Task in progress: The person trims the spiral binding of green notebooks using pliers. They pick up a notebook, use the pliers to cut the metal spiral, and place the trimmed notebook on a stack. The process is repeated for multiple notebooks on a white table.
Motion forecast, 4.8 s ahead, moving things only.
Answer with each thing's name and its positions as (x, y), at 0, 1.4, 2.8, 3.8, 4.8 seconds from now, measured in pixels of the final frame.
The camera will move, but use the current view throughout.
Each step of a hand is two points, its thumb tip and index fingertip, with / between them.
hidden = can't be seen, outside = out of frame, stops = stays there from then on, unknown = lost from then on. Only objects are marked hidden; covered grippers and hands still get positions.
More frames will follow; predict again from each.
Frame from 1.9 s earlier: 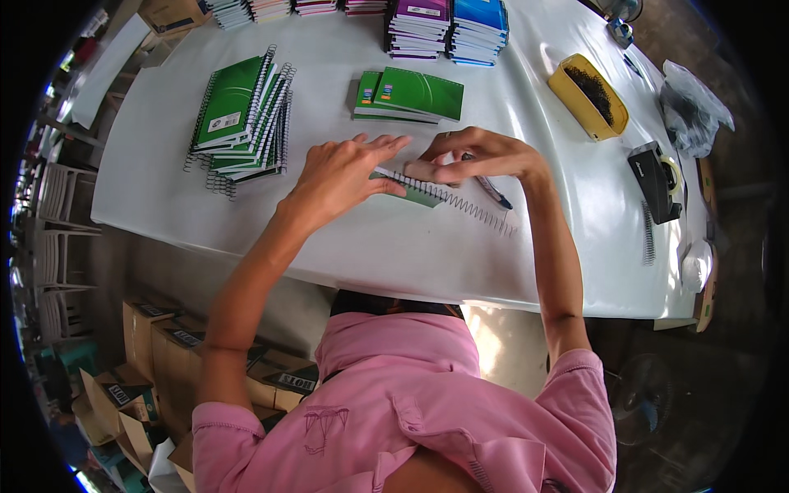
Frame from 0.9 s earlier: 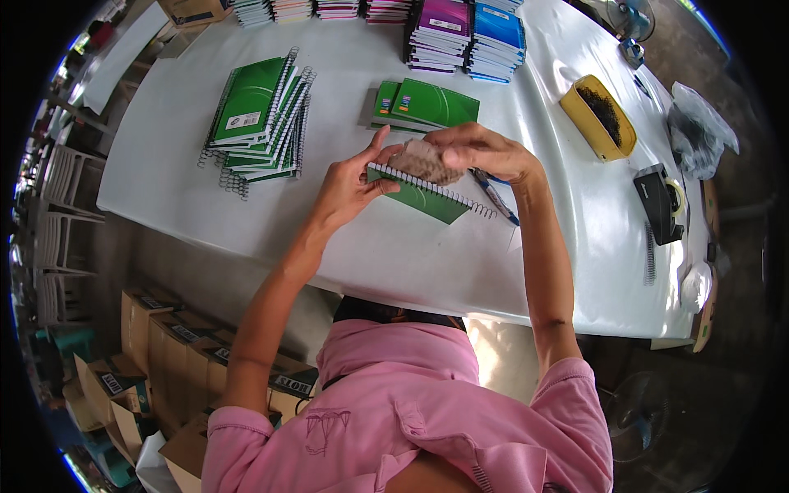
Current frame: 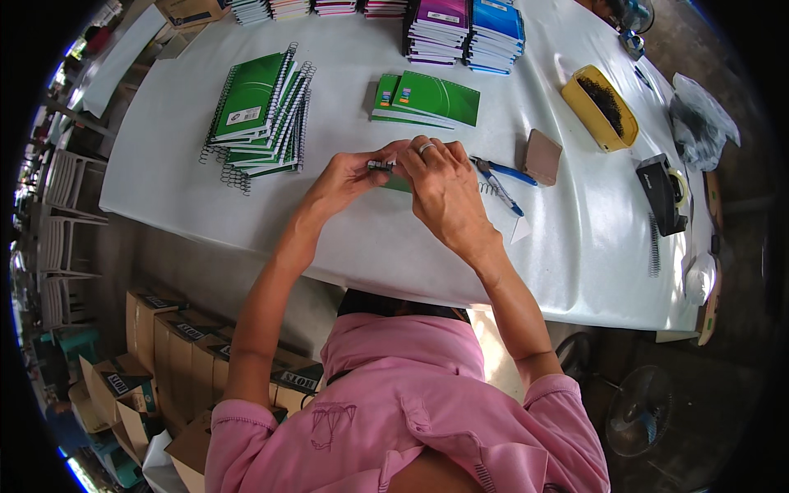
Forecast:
blue-handled pliers: (498, 177) (446, 212) (505, 203) stops
green notebook: (399, 180) (420, 151) (247, 51) (247, 91) (247, 91)
green notebook: (438, 99) (438, 99) (438, 99) (390, 195) (450, 195)
metal spiral coil: (385, 164) (432, 156) (221, 57) hidden hidden
left hand: (386, 177)/(398, 148) (421, 190)/(418, 150) (205, 34)/(215, 12) (376, 203)/(338, 144) (414, 192)/(454, 164)
right hand: (402, 174)/(399, 159) (438, 226)/(447, 201) (284, 43)/(294, 39) (400, 209)/(413, 194) (643, 228)/(656, 226)

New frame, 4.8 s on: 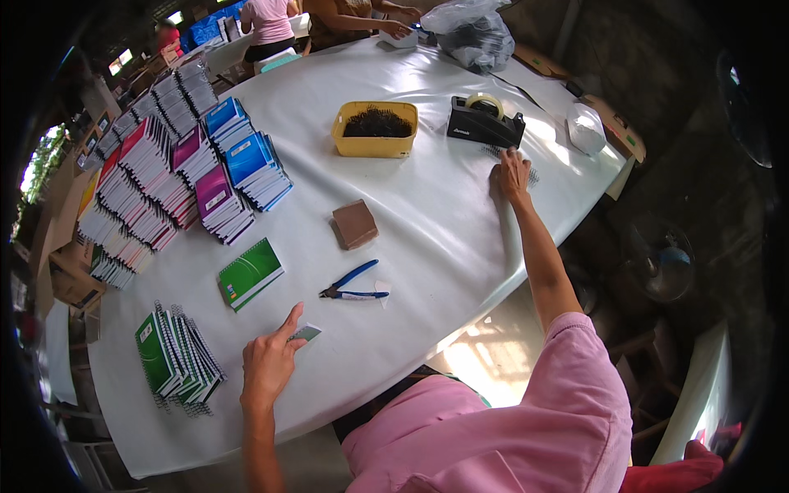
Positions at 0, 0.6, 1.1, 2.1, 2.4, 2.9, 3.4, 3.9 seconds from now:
brown rubber pad: (355, 224) (355, 224) (355, 224) (355, 224) (345, 236) (304, 321) (297, 312) (285, 322)
green notebook: (302, 335) (305, 318) (299, 341) (292, 356) (301, 363) (298, 352) (294, 349) (287, 351)
metal spiral coil: (508, 158) (513, 154) (327, 305) (330, 325) (356, 345) (339, 321) (318, 324) (307, 325)
left hand: (296, 344)/(299, 306) (302, 315)/(294, 282) (307, 333)/(298, 304) (316, 350)/(311, 326) (326, 358)/(311, 319) (311, 350)/(286, 310) (306, 347)/(278, 312) (294, 348)/(255, 303)
right hand: (498, 168)/(505, 154) (501, 146)/(490, 131) (336, 306)/(326, 302) (333, 315)/(328, 305) (357, 254)/(345, 234) (320, 310)/(312, 311) (313, 301)/(304, 307) (301, 299)/(294, 309)

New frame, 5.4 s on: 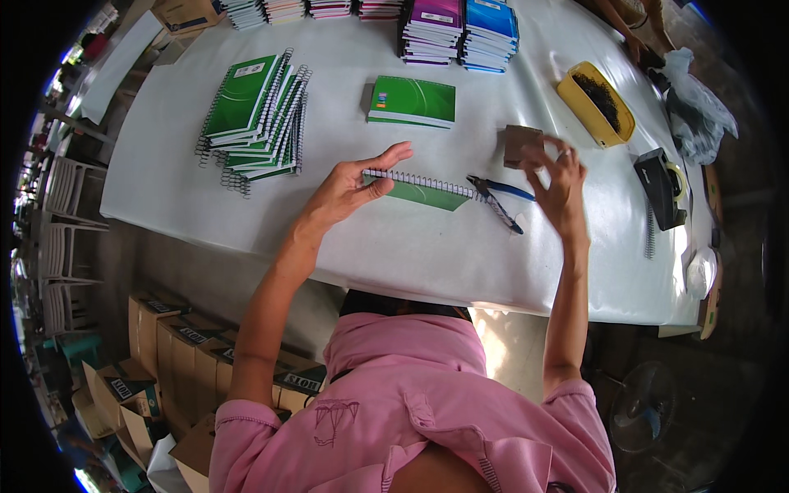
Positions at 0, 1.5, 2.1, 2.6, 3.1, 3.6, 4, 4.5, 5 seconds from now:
green notebook: (417, 191) (250, 87) stops
green notebook: (413, 101) (413, 101) (411, 151) (403, 194) (443, 195) (448, 184) (437, 188) (433, 189) (428, 201)
metal spiral coil: hidden hidden hidden hidden (635, 208) (587, 182) (490, 188) (477, 187) (479, 222)
left hand: (398, 181)/(408, 153) (285, 103)/(285, 52) (393, 153)/(353, 91) (406, 191)/(429, 152) (449, 186)/(469, 158) (455, 180)/(472, 151) (448, 184)/(463, 150) (447, 192)/(474, 156) (439, 205)/(464, 154)
right hand: (515, 172)/(522, 150) (449, 100)/(466, 99) (441, 156)/(450, 149) (463, 192)/(472, 164) (635, 212)/(640, 212) (572, 179)/(568, 162) (489, 192)/(483, 181) (478, 197)/(482, 180) (512, 167)/(511, 146)

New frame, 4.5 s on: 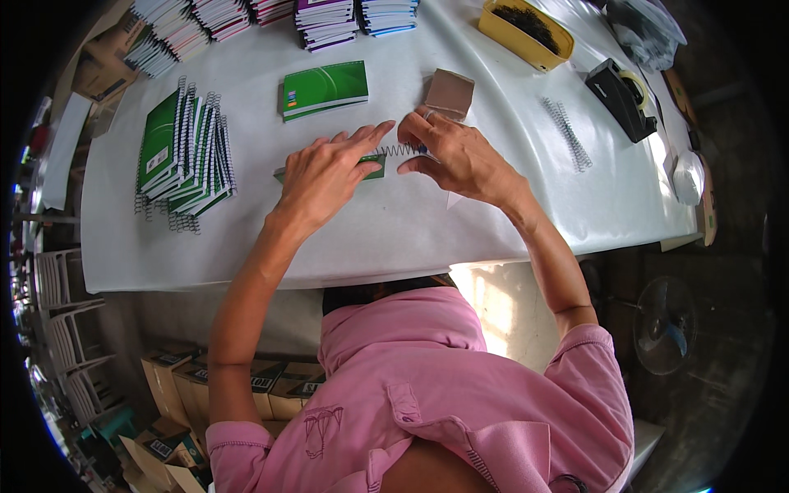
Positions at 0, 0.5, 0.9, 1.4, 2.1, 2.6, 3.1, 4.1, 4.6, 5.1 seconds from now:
brown rubber pad: (449, 94) (446, 98) (395, 139) (379, 128) (362, 109) (332, 127) (418, 78) (432, 85) stops
blue-handled pliers: (420, 149) (420, 149) (420, 149) (420, 149) (420, 149) (420, 149) (420, 149) (396, 198) (430, 143) (430, 143)
green notebook: (360, 168) (358, 180) (360, 165) (360, 162) (344, 159) (351, 159) (351, 155) (348, 143) (160, 105) (156, 139)
metal spiral coil: (402, 150) (415, 185) (411, 151) (390, 149) (357, 143) (344, 149) (345, 144) (358, 134) (151, 97) (180, 123)
left hand: (374, 166)/(388, 120) (369, 181)/(376, 122) (365, 171)/(359, 107) (355, 166)/(349, 101) (336, 162)/(290, 93) (331, 160)/(284, 100) (315, 158)/(315, 117) (357, 163)/(348, 116) (110, 162)/(123, 88) (136, 137)/(135, 113)
right hand: (405, 160)/(405, 141) (439, 118)/(434, 96) (400, 132)/(392, 133) (396, 106)/(379, 123) (363, 101)/(361, 118) (339, 102)/(337, 117) (414, 96)/(415, 78) (377, 172)/(379, 205) (303, 123)/(304, 65) (224, 97)/(198, 94)

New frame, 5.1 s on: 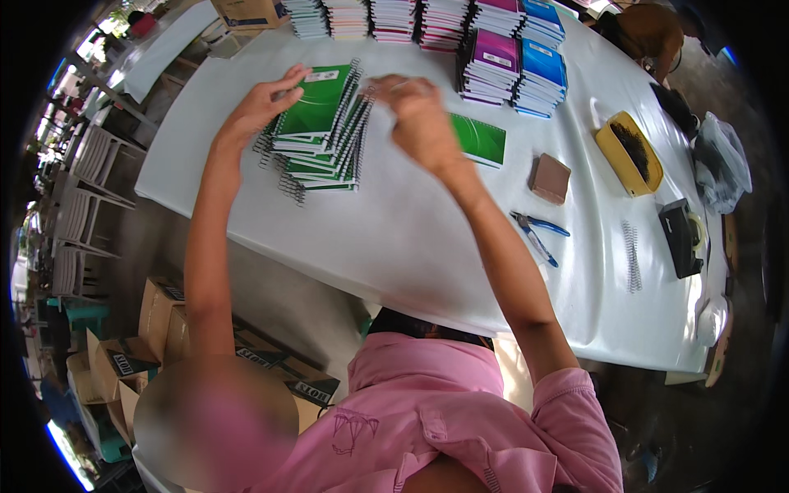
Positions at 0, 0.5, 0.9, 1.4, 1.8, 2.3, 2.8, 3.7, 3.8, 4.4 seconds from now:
brown rubber pad: (550, 179) (550, 179) (550, 179) (550, 179) (550, 179) (550, 179) (550, 179) (550, 179) (550, 179) (518, 222)
green notebook: (478, 139) (480, 138) (494, 159) (476, 228) (484, 242) (501, 238) (489, 240) (479, 243) (480, 243) (488, 232)
metal spiral coil: (631, 256) (631, 256) (631, 256) (631, 256) (636, 263) (646, 243) (592, 265) (570, 267) (583, 270) (573, 256)
left hand: (299, 86)/(304, 64) (428, 134)/(425, 81) (449, 168)/(421, 111) (480, 230)/(471, 155) (487, 243)/(511, 209) (506, 237)/(522, 201) (491, 235)/(512, 206) (494, 257)/(501, 234) (494, 262)/(505, 237) (484, 238)/(501, 186)
right hand: (401, 107)/(380, 89) (497, 146)/(521, 144) (513, 170)/(531, 164) (470, 238)/(481, 226) (625, 236)/(632, 235) (619, 226)/(619, 215) (526, 240)/(520, 232) (522, 232)/(526, 215) (535, 216)/(541, 198) (537, 227)/(517, 215)

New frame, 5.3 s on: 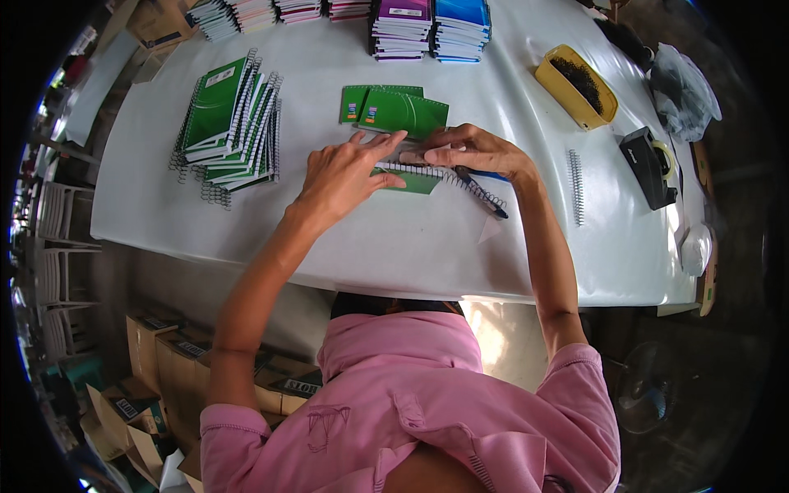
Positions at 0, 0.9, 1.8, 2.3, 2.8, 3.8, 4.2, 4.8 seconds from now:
brown rubber pad: (419, 155) (398, 142) (539, 152) stops
blue-handled pliers: (480, 185) (480, 185) (474, 178) (471, 175) (425, 183) (473, 168) stops
green notebook: (404, 179) (396, 175) (392, 172) (388, 118) (405, 129) (211, 91) stops
green notebook: (403, 113) (403, 113) (403, 113) (403, 113) (403, 113) (394, 110) (395, 107) (396, 170)
metal spiral coil: (440, 175) (394, 162) (379, 161) (386, 119) (430, 138) hidden hidden hidden
left hand: (399, 186)/(399, 130) (381, 166)/(348, 104) (364, 172)/(373, 141) (386, 147)/(385, 102) (403, 168)/(403, 125) (247, 125)/(238, 72) (352, 132)/(322, 68) (373, 175)/(365, 122)
right hand: (443, 149)/(436, 144) (411, 135)/(406, 138) (410, 162)/(414, 131) (472, 181)/(483, 156) (425, 200)/(431, 175) (420, 110)/(426, 89) (415, 117)/(423, 101) (406, 169)/(420, 148)

